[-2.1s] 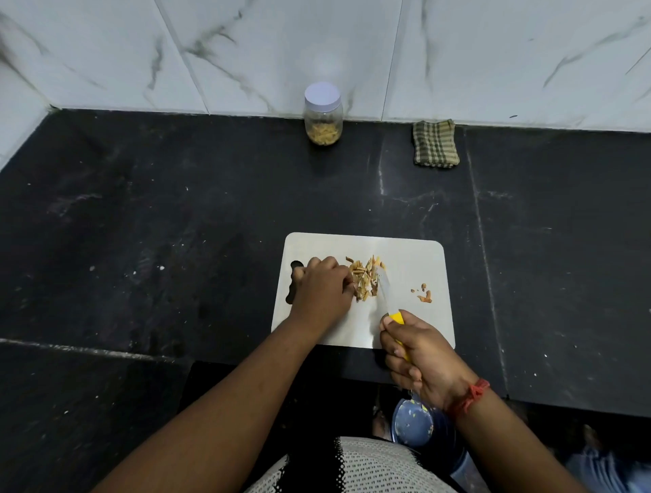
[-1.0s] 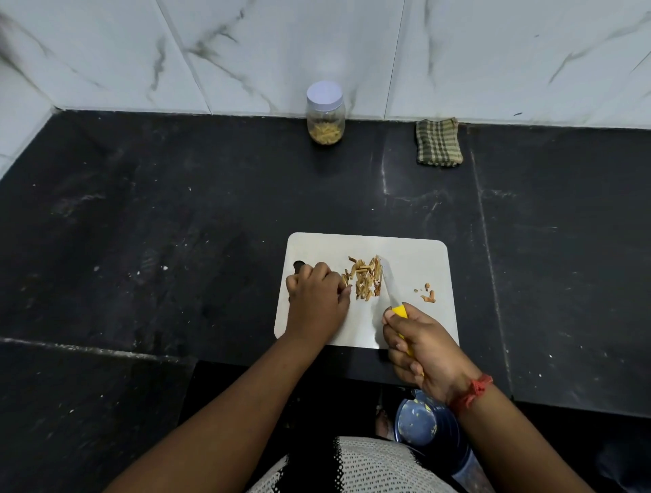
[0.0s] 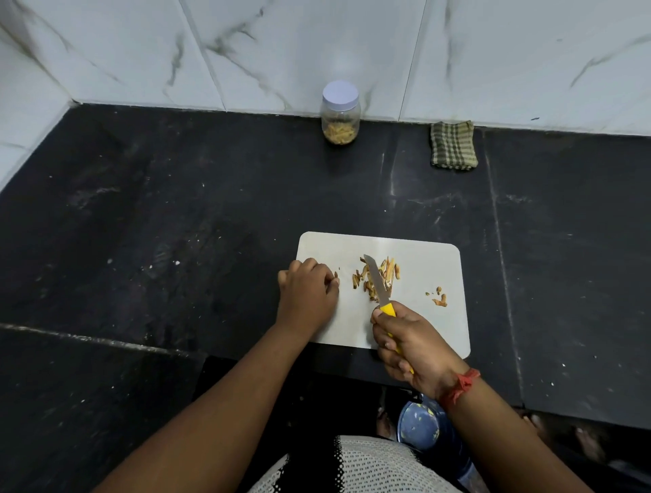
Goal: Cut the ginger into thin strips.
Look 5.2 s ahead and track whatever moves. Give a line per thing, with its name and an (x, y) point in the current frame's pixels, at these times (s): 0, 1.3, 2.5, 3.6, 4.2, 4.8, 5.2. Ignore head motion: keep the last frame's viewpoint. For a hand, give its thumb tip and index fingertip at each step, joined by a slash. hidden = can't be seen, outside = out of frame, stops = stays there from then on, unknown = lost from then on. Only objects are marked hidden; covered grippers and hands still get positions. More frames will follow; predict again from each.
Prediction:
yellow-handled knife: (386, 305) (361, 312) (368, 318) (396, 318) (395, 305) (406, 303) (408, 302)
left hand: (332, 277)/(330, 282) (332, 273)/(334, 270) (338, 279)/(339, 276) (351, 261)/(352, 261) (361, 256)/(361, 269) (336, 267)/(336, 266) (351, 275)/(353, 264)
right hand: (374, 311)/(381, 321) (364, 321)/(369, 324) (378, 335)/(373, 324) (385, 319)/(394, 337) (386, 306)/(390, 327) (397, 305)/(398, 321) (398, 306)/(398, 319)

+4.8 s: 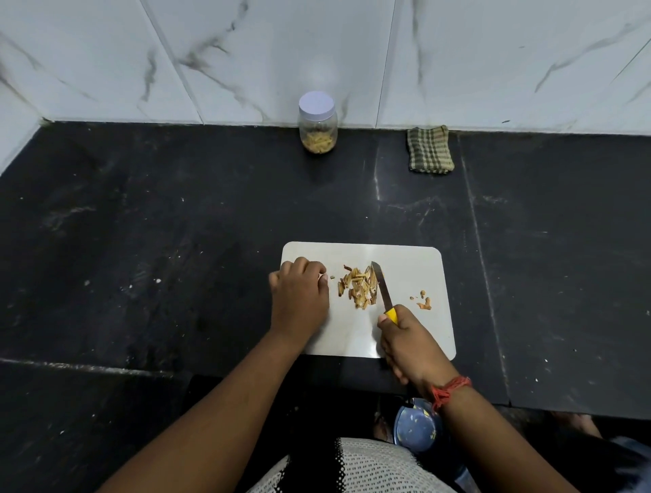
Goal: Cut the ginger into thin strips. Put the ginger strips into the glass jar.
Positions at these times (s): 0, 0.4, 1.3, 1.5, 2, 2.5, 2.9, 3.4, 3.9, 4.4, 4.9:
yellow-handled knife: (390, 310) (391, 309) (378, 305) (379, 301) (419, 286) (469, 302) stops
left hand: (320, 276)/(320, 276) (336, 283)/(337, 273) (331, 286)/(336, 267) (320, 291)/(322, 270) (327, 292)/(315, 257) (344, 288)/(332, 253) (346, 285)/(333, 251) (335, 239)/(320, 207) (315, 165)/(292, 137) (327, 140)/(295, 114) (332, 135)/(302, 116)
right hand: (381, 312)/(383, 328) (382, 313)/(383, 326) (371, 311)/(372, 310) (371, 308)/(375, 306) (412, 298)/(422, 295) (467, 318)/(478, 318) (461, 318)/(480, 313) (363, 240)/(380, 216) (324, 147)/(345, 121) (305, 108)/(325, 86) (303, 123)/(325, 99)

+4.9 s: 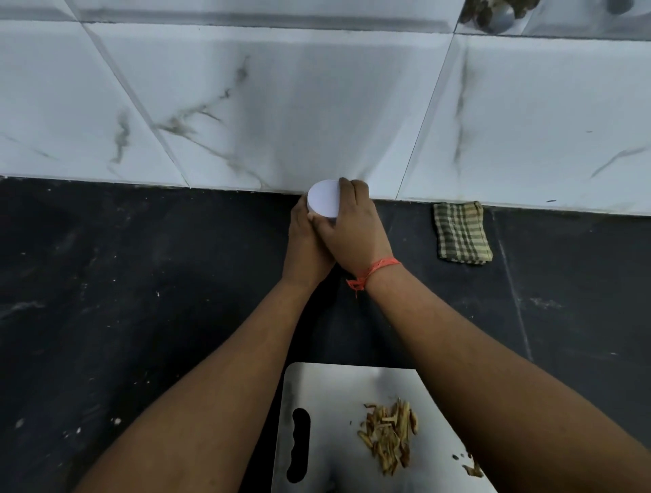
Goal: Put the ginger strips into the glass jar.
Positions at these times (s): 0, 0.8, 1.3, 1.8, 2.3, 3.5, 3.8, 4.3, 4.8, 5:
glass jar: (325, 221) (341, 378) (347, 433) (350, 451) (345, 453) (344, 432) (341, 432) (337, 420) (329, 417) (329, 411)
pale lavender jar lid: (329, 199) (352, 360) (358, 421) (366, 442) (358, 458) (358, 424) (357, 427) (353, 413) (349, 433) (348, 428)
left hand: (350, 226)/(311, 196) (383, 414)/(336, 335) (373, 475)/(340, 397) outside/(350, 418) outside/(350, 423) (375, 472)/(352, 391) (369, 479)/(352, 388) (359, 462)/(343, 383) (344, 476)/(335, 375) (345, 463)/(334, 370)
right hand: (314, 215)/(342, 182) (317, 368)/(358, 332) (323, 433)/(356, 381) (331, 436)/(366, 403) (332, 466)/(338, 398) (324, 435)/(336, 373) (326, 446)/(328, 380) (320, 429)/(334, 359) (340, 459)/(310, 395) (341, 454)/(313, 384)

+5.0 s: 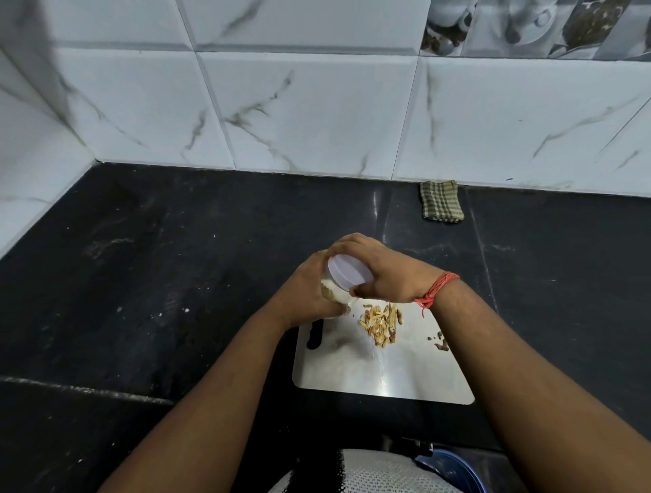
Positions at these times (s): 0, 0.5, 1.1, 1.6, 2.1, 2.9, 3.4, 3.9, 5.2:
glass jar: (338, 286) (337, 285) (331, 270) (330, 261) (328, 281) (324, 292) (322, 298) (321, 299) (318, 302)
pale lavender jar lid: (350, 271) (350, 271) (368, 256) (380, 262) (385, 260) stops
bunch of thin ginger strips: (381, 323) (381, 323) (381, 323) (381, 323) (381, 323) (374, 324) (379, 325) (384, 315) (319, 302)
left hand: (348, 309)/(342, 255) (348, 308)/(341, 254) (345, 297)/(326, 246) (347, 284)/(322, 238) (345, 306)/(323, 260) (339, 318)/(317, 269) (336, 324)/(314, 274) stops
right hand: (345, 291)/(329, 249) (350, 294)/(331, 247) (358, 278)/(354, 232) (370, 273)/(390, 252) (377, 274)/(396, 255) (365, 339)/(365, 300) (380, 320)/(367, 313) (389, 311)/(379, 312) (326, 283)/(304, 282)

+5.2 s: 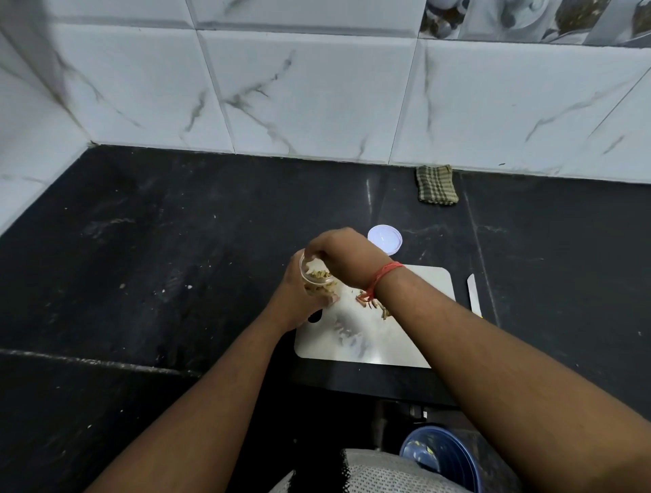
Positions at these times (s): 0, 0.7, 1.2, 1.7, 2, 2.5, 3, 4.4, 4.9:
right hand: (328, 256)/(306, 255) (398, 305)/(389, 301) (368, 302)/(359, 298) (372, 294)/(365, 295) (367, 266)/(365, 261) (330, 257)/(307, 253) (370, 262)/(359, 257) (376, 264)/(370, 263) (327, 255)/(315, 258)

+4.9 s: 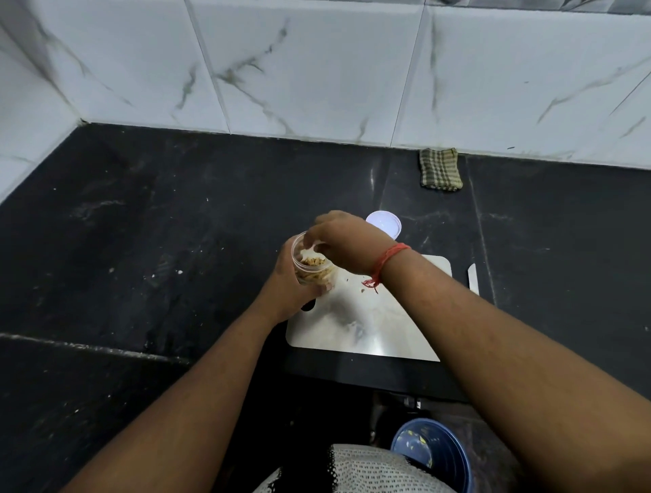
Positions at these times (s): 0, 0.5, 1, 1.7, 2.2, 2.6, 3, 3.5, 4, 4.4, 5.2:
pale lavender jar lid: (384, 226) (384, 226) (384, 226) (384, 226) (382, 225) (380, 226) (366, 217) (328, 229) (310, 251) stops
right hand: (320, 242)/(307, 245) (354, 285)/(344, 280) (370, 295)/(361, 290) (330, 229)/(316, 226) (373, 239)/(381, 217) (375, 239)/(378, 218) (359, 222)/(367, 196) (323, 249)/(337, 224) (315, 267)/(289, 226) (323, 259)/(284, 229) (332, 259)/(282, 240)

